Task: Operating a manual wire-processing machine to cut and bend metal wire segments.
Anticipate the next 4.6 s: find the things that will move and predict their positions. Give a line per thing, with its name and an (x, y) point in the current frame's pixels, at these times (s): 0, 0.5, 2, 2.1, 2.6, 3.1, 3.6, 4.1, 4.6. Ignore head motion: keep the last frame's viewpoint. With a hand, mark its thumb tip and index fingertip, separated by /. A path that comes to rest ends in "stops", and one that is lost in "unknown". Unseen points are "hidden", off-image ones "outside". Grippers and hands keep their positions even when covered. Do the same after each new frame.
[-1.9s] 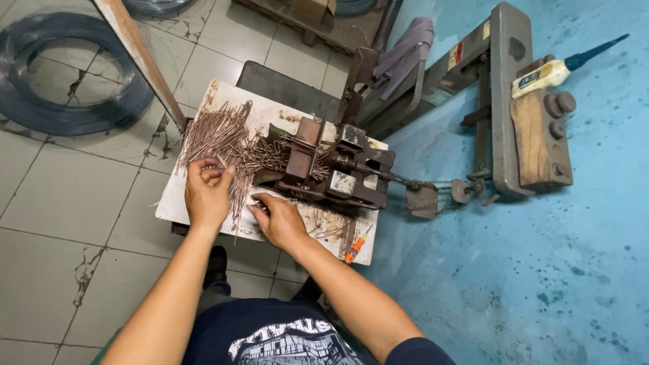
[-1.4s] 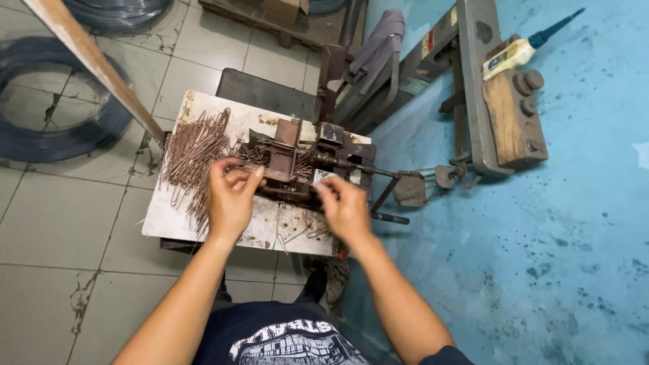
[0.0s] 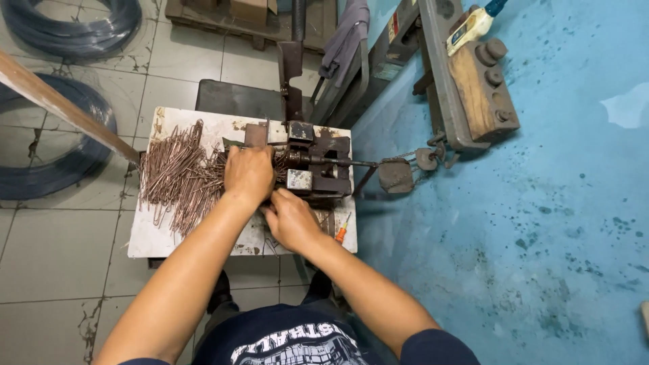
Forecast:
dark metal clamp lever with black handle: (292, 53) (292, 53) (292, 53) (298, 46) (301, 48) (304, 176) (304, 184) stops
metal hand crank: (365, 180) (363, 164) (359, 182) (362, 178) (364, 178) (364, 196) (364, 131) (361, 195) (355, 153)
left hand: (267, 162)/(270, 164) (269, 165)/(271, 159) (298, 91)/(280, 64) (308, 57)/(281, 20) outside/(329, 13) (333, 205)/(320, 210) (330, 219)/(319, 225) stops
right hand: (268, 211)/(272, 208) (361, 179)/(371, 156) (338, 217)/(346, 183) (339, 218)/(347, 185) (342, 218)/(351, 189) (373, 240)/(369, 218) (376, 116)/(377, 102) (373, 237)/(371, 227) (359, 148)/(359, 147)

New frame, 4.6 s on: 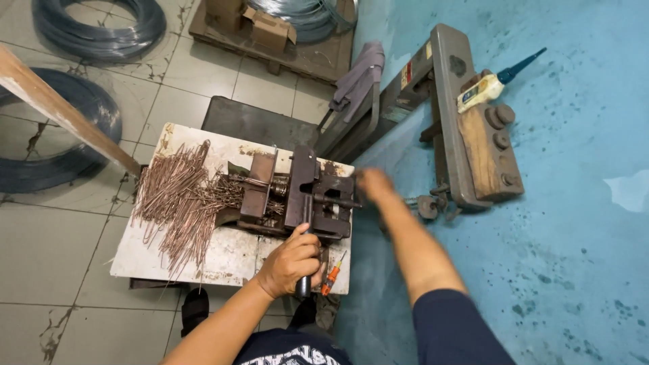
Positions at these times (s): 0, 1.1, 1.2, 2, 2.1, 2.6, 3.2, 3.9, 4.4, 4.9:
dark metal clamp lever with black handle: (306, 219) (308, 215) (307, 218) (307, 215) (308, 218) (306, 218) (317, 207) (314, 93) (309, 93) (308, 91)
metal hand crank: (357, 193) (361, 236) (368, 238) (362, 235) (376, 233) (362, 181) (376, 238) (398, 255) (380, 237) (366, 216)
left hand: (326, 266)/(314, 270) (325, 262)/(312, 271) (326, 262)/(312, 270) (327, 259)/(314, 267) (327, 259)/(313, 268) (326, 263)/(311, 269) (347, 246)/(325, 254) (336, 71)/(323, 58) (300, 88)/(302, 65) (198, 238)/(194, 231)
right hand: (361, 187)/(361, 186) (358, 281)/(363, 271) (374, 283)/(377, 273) (360, 280)/(370, 273) (385, 271)/(388, 265) (364, 168)/(365, 161) (347, 256)/(363, 279) (370, 265)/(386, 280) (354, 251)/(362, 256) (284, 276)/(288, 271)

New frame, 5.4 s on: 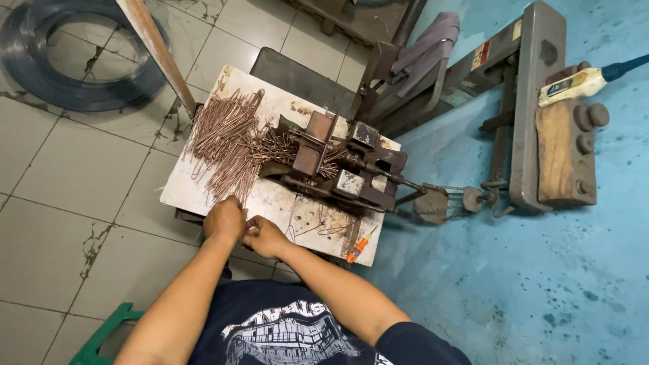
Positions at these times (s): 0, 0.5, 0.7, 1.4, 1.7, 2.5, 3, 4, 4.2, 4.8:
copper-colored U-shaped wire piece: (244, 217) (252, 227) (267, 225) (346, 185) (356, 152) (344, 146) hidden hidden hidden hidden
left hand: (245, 213)/(239, 211) (255, 219)/(241, 216) (257, 208)/(246, 197) (318, 173)/(318, 169) (322, 151)/(325, 138) (333, 157)/(329, 152) (325, 151)/(327, 150) (323, 160)/(342, 137) (329, 164)/(341, 133) (461, 5)/outside
right hand: (240, 241)/(244, 231) (250, 244)/(254, 239) (284, 244)/(283, 241) (375, 207)/(373, 201) (387, 171)/(388, 168) (345, 176)/(346, 173) (425, 206)/(434, 195) (394, 202)/(398, 186) (381, 214)/(392, 198) (369, 225)/(387, 200)

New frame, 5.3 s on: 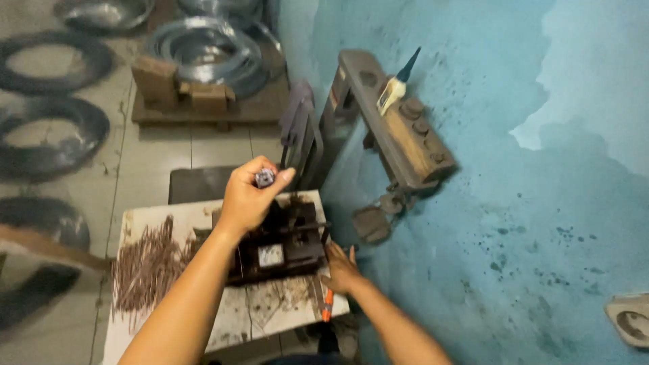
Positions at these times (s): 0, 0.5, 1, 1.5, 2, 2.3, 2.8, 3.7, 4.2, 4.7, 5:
dark metal clamp lever with black handle: (267, 198) (276, 253) (277, 256) (280, 255) (279, 253) (277, 250) (280, 253) (277, 250) (279, 251) (274, 246) (277, 222)
metal hand crank: (327, 238) (279, 245) (309, 231) (262, 225) (299, 243) (267, 207) (293, 248) (281, 250) (302, 194) (314, 240) (346, 253)
left hand: (291, 174)/(272, 184) (302, 300)/(295, 296) (302, 299)/(292, 299) (301, 296)/(292, 299) (301, 295)/(292, 297) (298, 290)/(290, 297) (304, 296)/(294, 297) (301, 293)/(292, 296) (305, 293)/(295, 295) (305, 289)/(293, 291) (307, 221)/(290, 234)
right hand: (319, 279)/(325, 249) (369, 260)/(358, 242) (331, 233)/(326, 226) (362, 216)/(355, 203) (335, 277)/(336, 268) (359, 208)/(357, 201) (337, 280)/(338, 274) (341, 292)/(342, 281) (325, 174)/(328, 166) (324, 277)/(335, 273) (342, 296)/(367, 287)

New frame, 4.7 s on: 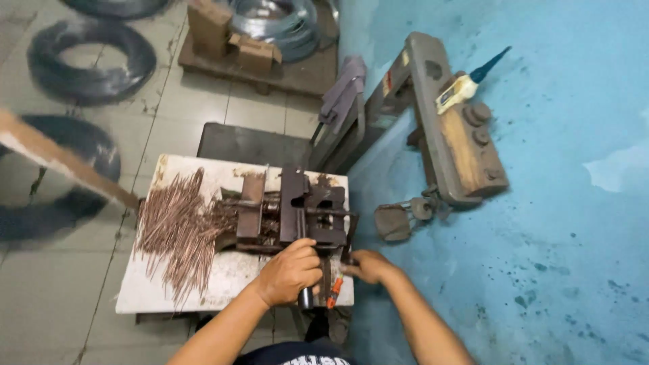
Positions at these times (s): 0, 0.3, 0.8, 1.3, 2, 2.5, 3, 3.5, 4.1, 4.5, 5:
dark metal clamp lever with black handle: (301, 229) (310, 207) (296, 117) stops
metal hand crank: (351, 237) (388, 263) (415, 288) (396, 267) (356, 237) stops
copper-colored U-shaped wire piece: hidden hidden hidden hidden hidden hidden hidden (189, 285) (238, 252) (237, 226) (283, 209)
left hand: (327, 281)/(314, 279) (348, 217)/(328, 225) (318, 91)/(302, 85) (287, 116)/(285, 89) (189, 278)/(183, 272) (193, 291)/(188, 284) (192, 291)/(187, 287) (196, 290)/(192, 289) (223, 242)/(218, 237) (240, 228)/(233, 218) (266, 231)/(265, 209)
right hand: (339, 270)/(350, 268) (356, 295)/(382, 292) (376, 299)/(410, 289) (367, 290)/(385, 288) (277, 308)/(285, 299) (249, 325)/(256, 318) (252, 331)/(258, 324) (250, 331)/(254, 322) (271, 293)/(271, 287) (315, 245)/(314, 242) (309, 211)/(309, 208)

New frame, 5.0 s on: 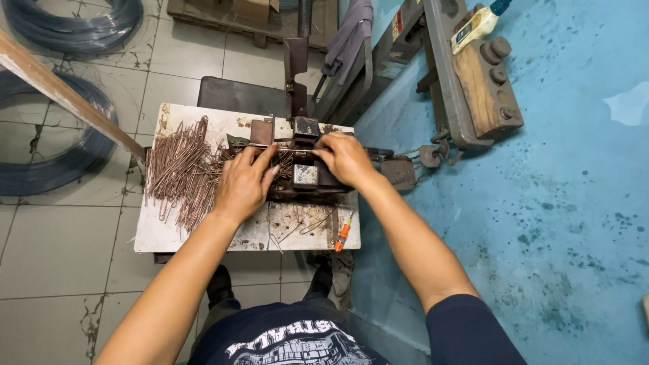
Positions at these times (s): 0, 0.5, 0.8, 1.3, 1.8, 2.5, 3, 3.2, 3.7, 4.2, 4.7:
dark metal clamp lever with black handle: (298, 49) (298, 49) (298, 49) (298, 49) (298, 49) (298, 49) (309, 48) (320, 136) (311, 176) stops
metal hand crank: (377, 154) (377, 154) (377, 154) (367, 167) (364, 161) (378, 181) (384, 183) (373, 186) (385, 141) (356, 178) (371, 128)
left hand: (276, 171)/(274, 150) (285, 161)/(277, 157) (276, 156)/(278, 155) (272, 159)/(278, 153) (270, 164)/(284, 140) (318, 37)/(287, 4) outside/(349, 4) (365, 113)/(340, 125) (338, 221)/(327, 219) stops
right hand: (319, 153)/(319, 150) (301, 178)/(304, 177) (305, 199)/(300, 190) (358, 181)/(358, 175) (358, 177)/(362, 167) (349, 223)/(359, 187) (354, 229)/(360, 197) (356, 228)/(359, 201) (411, 132)/(414, 116) (355, 217)/(358, 209) (391, 110)/(390, 97)

